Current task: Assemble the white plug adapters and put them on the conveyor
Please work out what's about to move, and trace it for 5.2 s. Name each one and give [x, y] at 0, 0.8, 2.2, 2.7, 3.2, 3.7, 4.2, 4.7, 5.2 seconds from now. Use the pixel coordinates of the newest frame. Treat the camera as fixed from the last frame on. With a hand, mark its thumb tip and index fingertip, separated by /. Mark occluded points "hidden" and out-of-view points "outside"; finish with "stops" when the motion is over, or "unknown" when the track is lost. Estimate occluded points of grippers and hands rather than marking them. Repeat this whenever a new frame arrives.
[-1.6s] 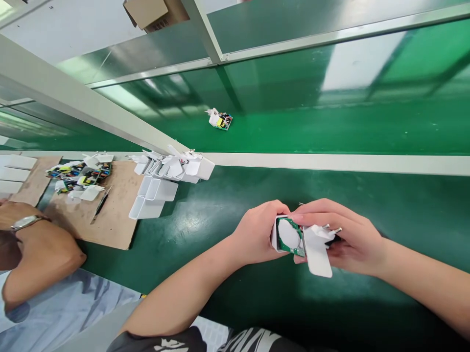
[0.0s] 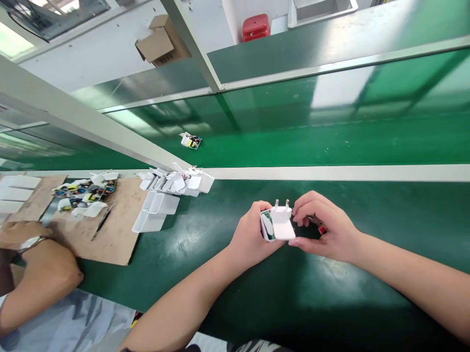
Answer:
white adapter housing: [267, 226] [267, 216] [272, 226] [263, 210] [275, 216] [280, 220] [271, 221] [269, 231] [270, 232]
green circuit board with plug cap: [273, 225] [269, 212] [275, 227] [266, 203] [284, 213] [288, 218] [289, 225] [278, 233] [278, 234]
left hand: [287, 235]/[272, 213] [284, 223]/[271, 202] [284, 240]/[281, 218] [279, 215]/[269, 198] [279, 219]/[275, 207] [274, 217]/[278, 212] [279, 230]/[274, 214] [285, 239]/[276, 219] [284, 235]/[277, 218]
right hand: [292, 242]/[294, 223] [294, 235]/[273, 228] [300, 246]/[292, 246] [305, 221]/[313, 231] [285, 233]/[290, 225] [285, 226]/[287, 216] [293, 230]/[295, 215] [290, 246]/[290, 232] [289, 250]/[294, 239]

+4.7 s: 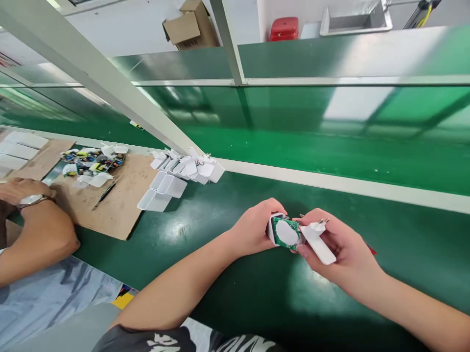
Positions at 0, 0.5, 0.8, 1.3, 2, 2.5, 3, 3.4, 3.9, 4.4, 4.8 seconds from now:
white adapter housing: [273, 230] [276, 231] [274, 233] [275, 232] [275, 231] [275, 230] [276, 230] [278, 231] [279, 227] [278, 224] [279, 222]
left hand: [289, 241]/[282, 220] [288, 236]/[284, 219] [289, 242]/[285, 220] [290, 242]/[285, 221] [291, 239]/[286, 220] [290, 240]/[286, 219] [289, 236]/[286, 219] [288, 235]/[287, 221] [288, 231]/[286, 218] [287, 226]/[283, 215] [288, 224]/[283, 213]
right hand: [298, 248]/[300, 234] [298, 251]/[304, 241] [299, 255]/[302, 239] [300, 256]/[305, 239] [298, 258]/[307, 243] [293, 260]/[306, 243] [294, 254]/[296, 238] [294, 259]/[302, 238] [292, 250]/[298, 236] [292, 246]/[296, 228] [296, 235]/[295, 222]

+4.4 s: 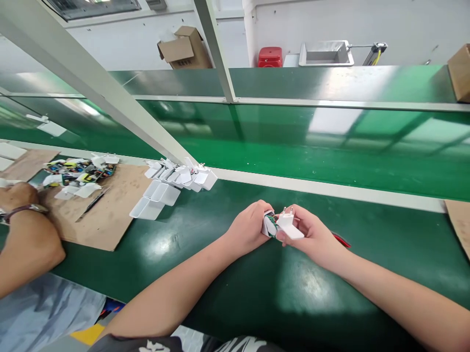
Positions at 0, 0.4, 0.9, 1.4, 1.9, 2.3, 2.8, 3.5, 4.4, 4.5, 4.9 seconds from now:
white adapter housing: [267, 225] [268, 223] [267, 230] [267, 232] [271, 236] [271, 234] [274, 238] [269, 234] [270, 237] stops
green circuit board with plug cap: [274, 226] [275, 223] [274, 231] [268, 237] [274, 239] [274, 236] [280, 242] [284, 233] [279, 237] stops
left hand: [275, 227]/[271, 217] [276, 226]/[271, 215] [273, 230]/[273, 222] [279, 249]/[279, 227] stops
right hand: [277, 240]/[282, 226] [280, 230]/[281, 221] [279, 249]/[280, 230] [277, 263]/[279, 231] [281, 261]/[282, 233] [281, 260]/[280, 237] [276, 254]/[277, 223] [279, 251]/[284, 221] [279, 254]/[280, 223] stops

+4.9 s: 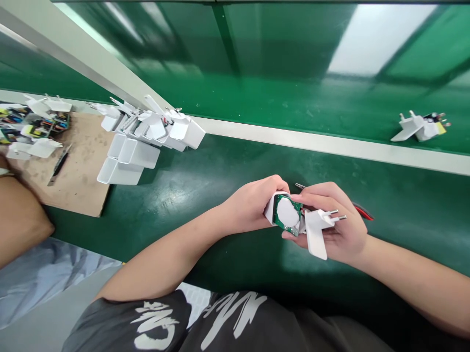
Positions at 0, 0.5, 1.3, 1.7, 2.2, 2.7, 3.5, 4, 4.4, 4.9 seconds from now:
white adapter housing: [272, 209] [272, 209] [274, 210] [276, 211] [263, 179] [279, 185] [283, 191] [447, 196] [435, 193] [410, 196]
green circuit board with plug cap: [289, 214] [288, 215] [287, 214] [287, 215] [262, 171] [284, 177] [290, 178] outside [455, 180] [427, 185]
left hand: [289, 221]/[284, 200] [287, 221]/[284, 202] [289, 221]/[285, 202] [288, 220]/[284, 201] [288, 194]/[271, 178] [289, 204]/[286, 173] [295, 209]/[295, 168] [292, 199]/[294, 166] [293, 203]/[297, 179] [293, 204]/[296, 183]
right hand: [285, 232]/[292, 198] [286, 230]/[292, 199] [283, 231]/[288, 199] [282, 231]/[286, 198] [286, 222]/[301, 186] [288, 206]/[283, 184] [293, 208]/[284, 188] [454, 206]/[458, 185] [451, 205]/[466, 183] [422, 210]/[424, 192]

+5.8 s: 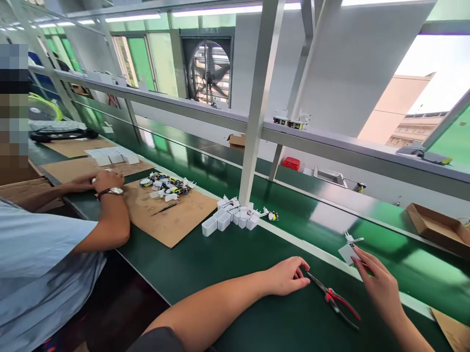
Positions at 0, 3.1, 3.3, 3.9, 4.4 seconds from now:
white adapter housing: [347, 253] [293, 217] stops
green circuit board with plug cap: [350, 244] [294, 209] stops
white adapter housing: [224, 221] [224, 221] [224, 221] [224, 221] [255, 218]
left hand: [311, 286]/[310, 272] [310, 274]/[305, 265] [310, 272]/[304, 264] [306, 278]/[305, 270] [262, 218]/[264, 214]
right hand: [355, 263]/[353, 251] [330, 270]/[336, 275] stops

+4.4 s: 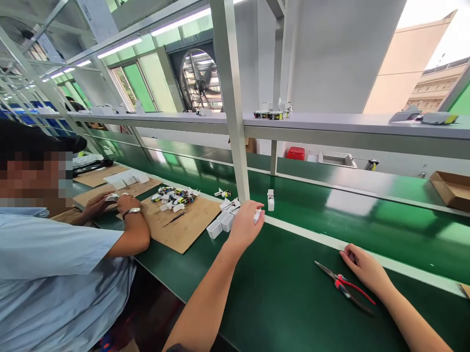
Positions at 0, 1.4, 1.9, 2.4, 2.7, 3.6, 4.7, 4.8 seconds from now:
white adapter housing: [258, 215] [305, 240] [305, 240] [308, 239] [311, 238] [311, 240] [319, 248] [320, 250]
green circuit board with plug cap: hidden [438, 234] [438, 234] [438, 234] [409, 241] [334, 213] [323, 213] [321, 216]
left hand: [260, 215]/[262, 211] [316, 243]/[317, 232] [315, 240]/[320, 235] [316, 241]/[320, 235] [314, 244]/[320, 235] [314, 243]/[317, 232] [323, 256]/[323, 236] [324, 256]/[324, 238]
right hand: [340, 255]/[346, 261] [339, 252]/[343, 256] [340, 253]/[343, 256] [354, 241]/[356, 243] [406, 243]/[414, 240] [341, 224]/[335, 233] [334, 239]/[340, 230] [332, 241]/[339, 231]

